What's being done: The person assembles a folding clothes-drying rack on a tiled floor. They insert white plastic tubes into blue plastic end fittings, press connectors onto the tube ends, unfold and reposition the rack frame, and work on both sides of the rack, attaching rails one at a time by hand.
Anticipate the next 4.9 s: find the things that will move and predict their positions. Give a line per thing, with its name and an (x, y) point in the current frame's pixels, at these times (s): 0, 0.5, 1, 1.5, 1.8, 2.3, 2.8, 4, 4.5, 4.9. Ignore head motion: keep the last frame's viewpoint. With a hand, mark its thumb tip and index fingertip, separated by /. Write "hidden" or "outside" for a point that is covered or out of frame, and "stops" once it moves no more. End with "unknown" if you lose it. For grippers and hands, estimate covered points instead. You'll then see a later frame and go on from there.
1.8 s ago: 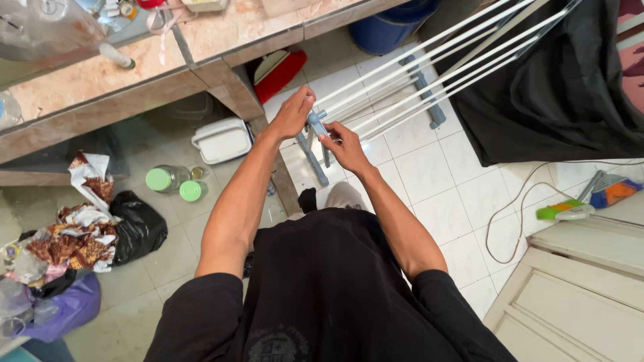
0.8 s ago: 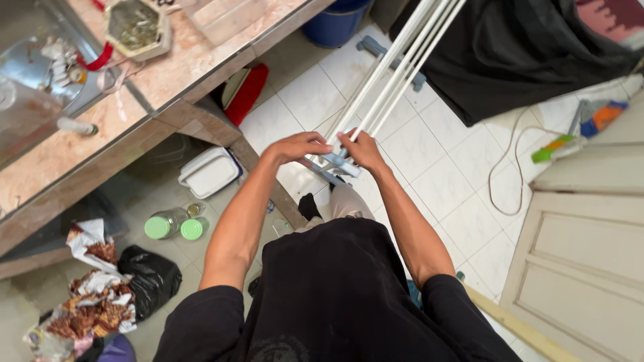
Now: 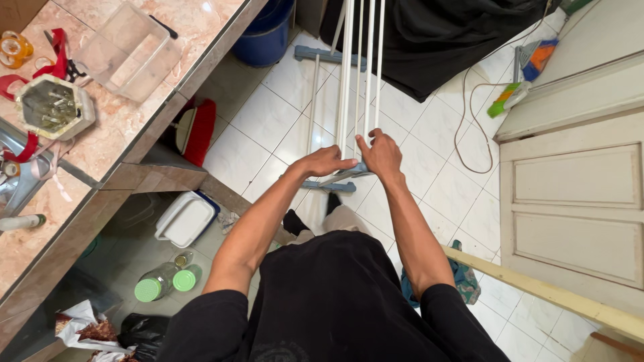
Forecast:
left hand: (356, 164)/(336, 163) (341, 171)/(324, 164) (276, 133)/(274, 135) (142, 36)/(147, 34) (164, 52)/(174, 47) (174, 63)/(180, 62) (157, 41)/(159, 44) (320, 158)/(322, 153) (328, 163)/(329, 159) (325, 174)/(329, 171)
right hand: (358, 137)/(372, 137) (334, 129)/(347, 101) (282, 107)/(286, 97) (190, 67)/(190, 59) (165, 66)/(161, 42) (167, 66)/(162, 44) (166, 65)/(167, 43) (348, 128)/(347, 123) (346, 145)/(347, 140) (358, 146)/(361, 147)

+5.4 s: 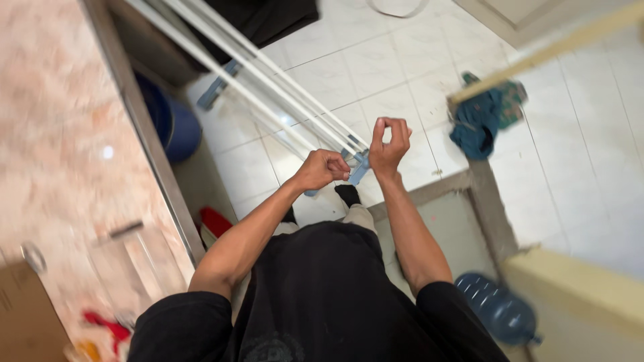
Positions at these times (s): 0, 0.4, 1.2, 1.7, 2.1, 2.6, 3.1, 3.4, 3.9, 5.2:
white and blue folding drying rack: (267, 90) (236, 59) (238, 60) (237, 56) (234, 49) (236, 52) (241, 55) (239, 55) (240, 54) (244, 59)
left hand: (347, 175)/(345, 172) (348, 174)/(345, 170) (344, 171)/(347, 170) (344, 172)/(347, 168) (344, 165)/(348, 162) (345, 167)/(349, 163) (349, 166)/(347, 167) (348, 167)/(351, 165) (351, 161)/(349, 165) (351, 168)/(349, 169)
right hand: (380, 120)/(380, 121) (353, 183)/(362, 177) (348, 178)/(359, 179) (352, 176)/(360, 178) (349, 171)/(354, 174) (350, 173)/(356, 175) stops

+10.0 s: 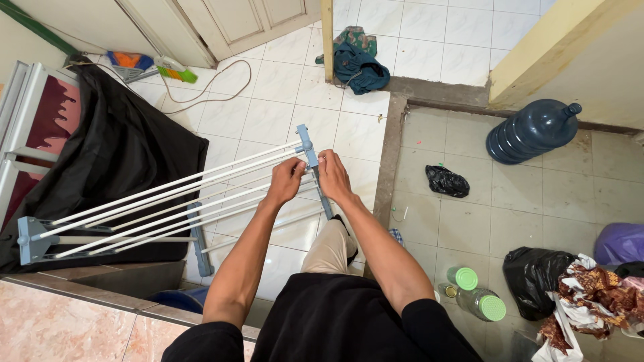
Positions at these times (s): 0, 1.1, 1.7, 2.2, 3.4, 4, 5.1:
white and blue folding drying rack: (176, 199) (197, 197) (214, 193) (230, 185) (258, 170) (253, 165) (272, 156)
left hand: (303, 165)/(302, 167) (242, 178)/(242, 189) (229, 182)/(225, 190) (233, 174)/(232, 181) (273, 197)/(260, 200) (282, 236)/(273, 250) (308, 353)/(305, 355)
right hand: (318, 159)/(321, 157) (316, 140)/(318, 125) (307, 91)/(303, 77) (284, 66)/(281, 52) (245, 44)/(236, 31) (224, 55)/(210, 19) (281, 294)/(273, 302)

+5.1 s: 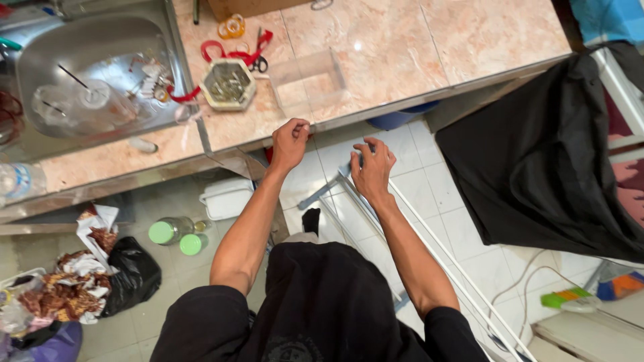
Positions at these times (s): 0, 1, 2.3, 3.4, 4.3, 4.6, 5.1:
left hand: (307, 124)/(308, 122) (306, 103)/(308, 103) (340, 157)/(343, 153) (337, 161)/(339, 157) (336, 163)/(337, 160) (338, 163)/(331, 164) (339, 162)/(331, 168)
right hand: (352, 155)/(355, 146) (322, 112)/(323, 91) (348, 182)/(349, 178) (339, 176)/(342, 171) (343, 169)/(332, 181) (342, 173)/(334, 179) (345, 174)/(339, 179)

